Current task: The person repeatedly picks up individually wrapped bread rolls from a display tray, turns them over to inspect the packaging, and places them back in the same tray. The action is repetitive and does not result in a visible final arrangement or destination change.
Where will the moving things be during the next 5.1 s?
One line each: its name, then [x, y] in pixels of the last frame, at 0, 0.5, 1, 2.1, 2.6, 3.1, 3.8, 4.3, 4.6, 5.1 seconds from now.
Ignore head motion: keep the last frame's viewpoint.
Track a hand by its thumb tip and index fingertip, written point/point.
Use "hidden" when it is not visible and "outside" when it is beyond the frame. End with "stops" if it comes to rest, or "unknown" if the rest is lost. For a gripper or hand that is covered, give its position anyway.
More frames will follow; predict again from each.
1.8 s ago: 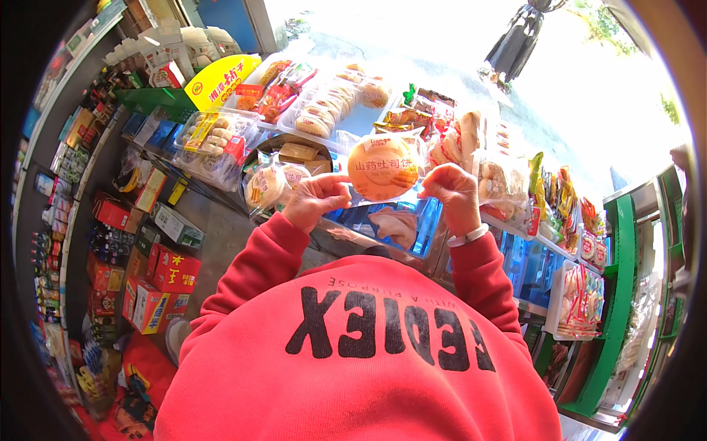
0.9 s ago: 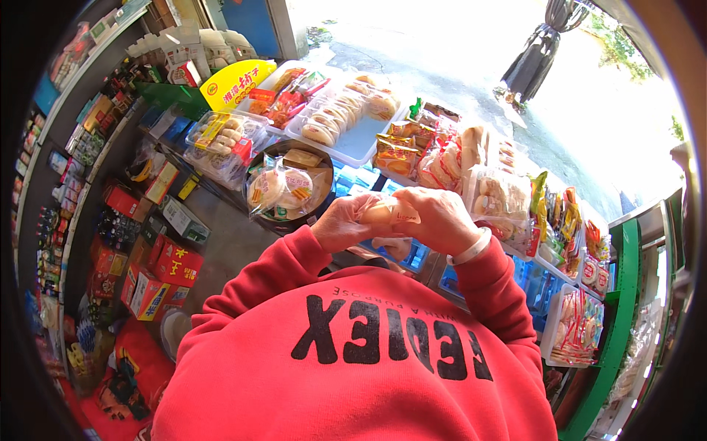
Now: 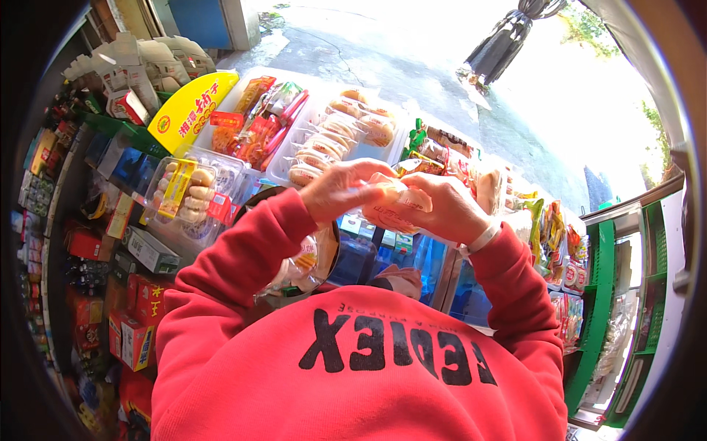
wrapped round bread: [395, 206] [412, 142] [400, 115] [362, 124] [368, 126] [365, 132] [369, 136] stops
left hand: [378, 188]/[388, 171] [351, 131]/[344, 123] [352, 135]/[339, 132] [350, 143]/[339, 134] [353, 136]/[341, 128] [350, 131]/[339, 125] [358, 130]/[352, 126] [356, 131]/[356, 128] [348, 133]/[347, 129] [351, 127]/[352, 121]
right hand: [400, 207]/[402, 182] [413, 145]/[418, 129] [402, 116]/[407, 103] [362, 127]/[352, 117] [373, 131]/[365, 101] [372, 132]/[372, 122] [382, 145]/[381, 131] [393, 144]/[388, 136] [395, 131]/[389, 124] [392, 134]/[393, 132]

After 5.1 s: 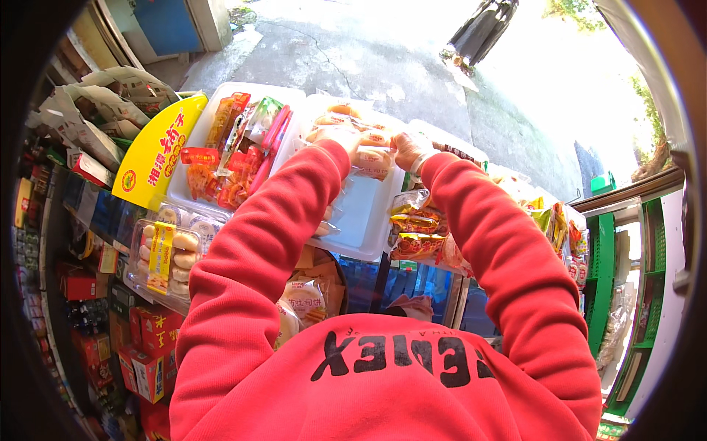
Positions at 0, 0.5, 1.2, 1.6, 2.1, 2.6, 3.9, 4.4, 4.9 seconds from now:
pale pink wiping cloth: [412, 309] [412, 309] [412, 309] [412, 309] [412, 309] [406, 308] [396, 305] stops
left hand: [344, 147]/[344, 138] [350, 148]/[348, 142] [346, 149]/[349, 144] [346, 144]/[348, 137] [340, 139]/[343, 139] [346, 126]/[347, 115] [334, 141]/[340, 132] [368, 160]/[364, 144] [369, 157]/[376, 144]
right hand: [392, 152]/[392, 149] [382, 159]/[375, 142] [396, 158]/[391, 153] [403, 148]/[395, 143] [421, 222]/[419, 211] [419, 323]/[417, 312] [407, 317]/[406, 304] stops

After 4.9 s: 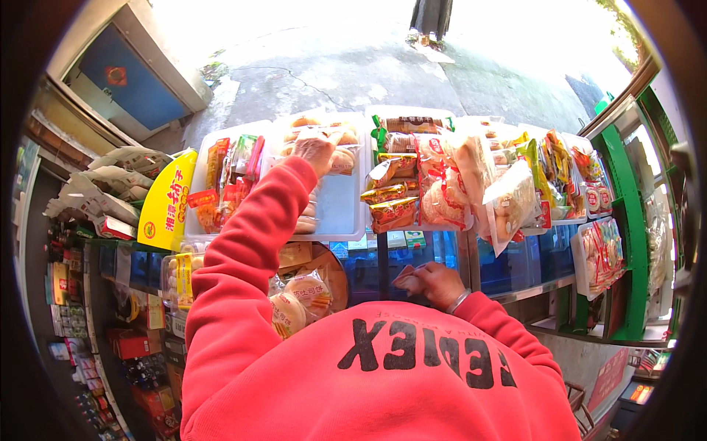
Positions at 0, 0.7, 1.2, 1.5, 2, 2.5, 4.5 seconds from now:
wrapped round bread: [286, 314] [286, 314] [286, 314] [283, 314] [282, 310] [278, 301] [343, 307]
pale pink wiping cloth: [408, 280] [406, 265] [399, 269] [399, 268] [398, 267] [391, 270] [412, 258]
left hand: [336, 153]/[338, 140] [304, 179]/[305, 162] [281, 279]/[269, 259] [276, 308]/[250, 303] [282, 320]/[255, 323] [279, 323]/[274, 322] [293, 302]/[306, 288]
right hand: [423, 286]/[417, 276] [418, 275]/[412, 260] [407, 279]/[394, 270] [407, 282]/[393, 269] [407, 281]/[392, 270] [408, 279]/[391, 271] [426, 276]/[424, 265]

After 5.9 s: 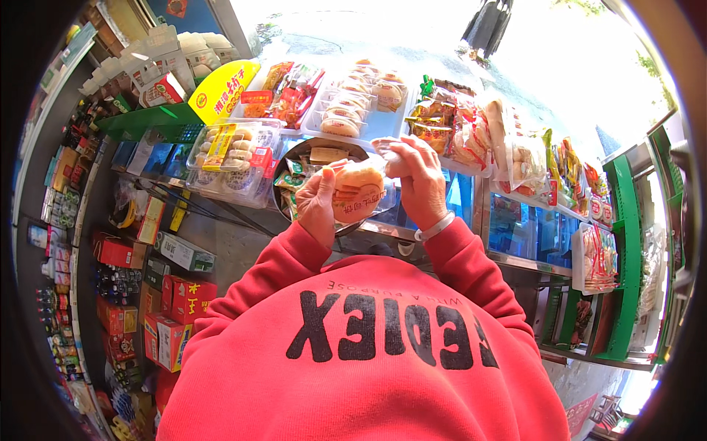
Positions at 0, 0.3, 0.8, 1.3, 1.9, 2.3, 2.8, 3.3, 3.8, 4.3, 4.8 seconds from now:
wrapped round bread: [357, 189] [340, 184] [313, 176] [318, 177] [340, 178] [381, 187] [398, 197] [419, 186] [424, 191] [424, 190] [428, 176]
pale pink wiping cloth: [391, 158] [357, 173] [304, 208] [344, 189] [392, 199] [427, 193] [416, 222] [465, 187] [445, 186] [445, 179] [415, 186]
left hand: [325, 169]/[345, 162] [308, 159]/[336, 152] [271, 163]/[295, 152] [274, 163]/[298, 149] [292, 160]/[317, 148] [332, 166]/[348, 163] [361, 156]/[412, 178] [411, 196]/[424, 167] [427, 213]/[437, 177] [428, 214]/[437, 174] [392, 151]/[432, 163]
right hand: [403, 168]/[394, 146] [360, 187]/[352, 158] [326, 233]/[307, 224] [356, 209]/[342, 189] [414, 184]/[405, 174] [415, 189]/[424, 169] [418, 230]/[422, 217] [455, 204]/[458, 181] [443, 196]/[450, 171] [443, 186]/[445, 156] [420, 195]/[418, 170]

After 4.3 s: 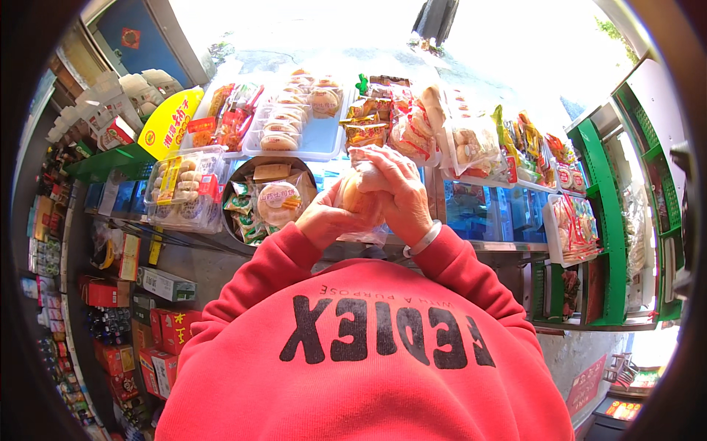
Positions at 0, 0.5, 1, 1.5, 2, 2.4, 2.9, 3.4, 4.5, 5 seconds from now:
wrapped round bread: [356, 193] [358, 178] [343, 170] [357, 170] [355, 163] [360, 157] [421, 184] [427, 202] [419, 196] [414, 176]
pale pink wiping cloth: [372, 179] [344, 191] [333, 221] [396, 176] [374, 207] [411, 196] [456, 202] [472, 205] [440, 176] [397, 196]
left hand: [360, 217]/[369, 174] [318, 161]/[360, 164] [327, 171]/[351, 170] [346, 176]/[363, 156] [339, 165]/[363, 161] [365, 180]/[354, 142] [404, 213]/[405, 163] [413, 194]/[425, 181] [410, 186]/[419, 177] [379, 153]/[410, 164]
right hand: [373, 186]/[367, 155] [351, 199]/[343, 175] [347, 235]/[331, 223] [397, 188]/[393, 158] [385, 220]/[375, 202] [403, 202]/[404, 187] [448, 196]/[450, 176] [462, 203]/[466, 185] [444, 188]/[444, 161] [409, 200]/[401, 177]

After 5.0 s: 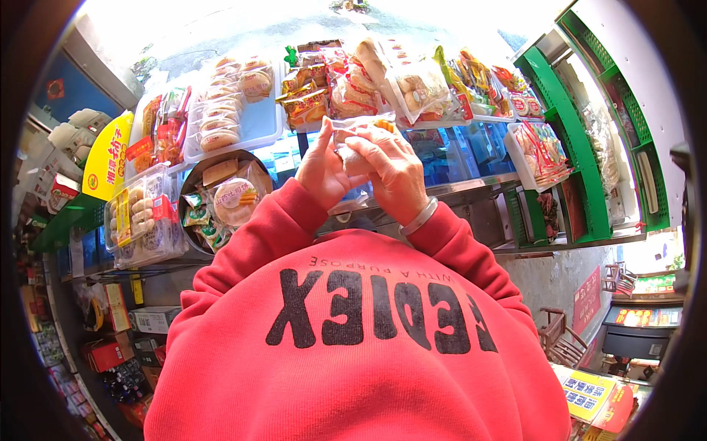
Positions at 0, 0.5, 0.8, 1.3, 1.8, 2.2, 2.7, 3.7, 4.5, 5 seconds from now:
wrapped round bread: [367, 135] [351, 131] [357, 121] [369, 146] [374, 140] [382, 116] [372, 119] [360, 111] [354, 132] [323, 147]
pale pink wiping cloth: [355, 160] [338, 173] [367, 147] [404, 133] [432, 138] [401, 142] [365, 182] [414, 144] [391, 149] [382, 124]
left hand: [324, 120]/[359, 124] [323, 126]/[352, 130] [333, 126]/[358, 119] [347, 136]/[368, 124] [343, 129]/[363, 121] [359, 118]/[389, 113] [348, 115]/[379, 121] [361, 154]/[358, 115] [339, 169]/[355, 128] [317, 144]/[319, 129]
right hand: [368, 161]/[354, 140] [351, 198]/[340, 186] [378, 159]/[369, 138] [414, 144]/[407, 113] [426, 145]/[427, 124] [399, 154]/[397, 140] [367, 194]/[358, 177] [425, 144]/[415, 121] [386, 139]/[378, 129] [388, 118]/[377, 110]

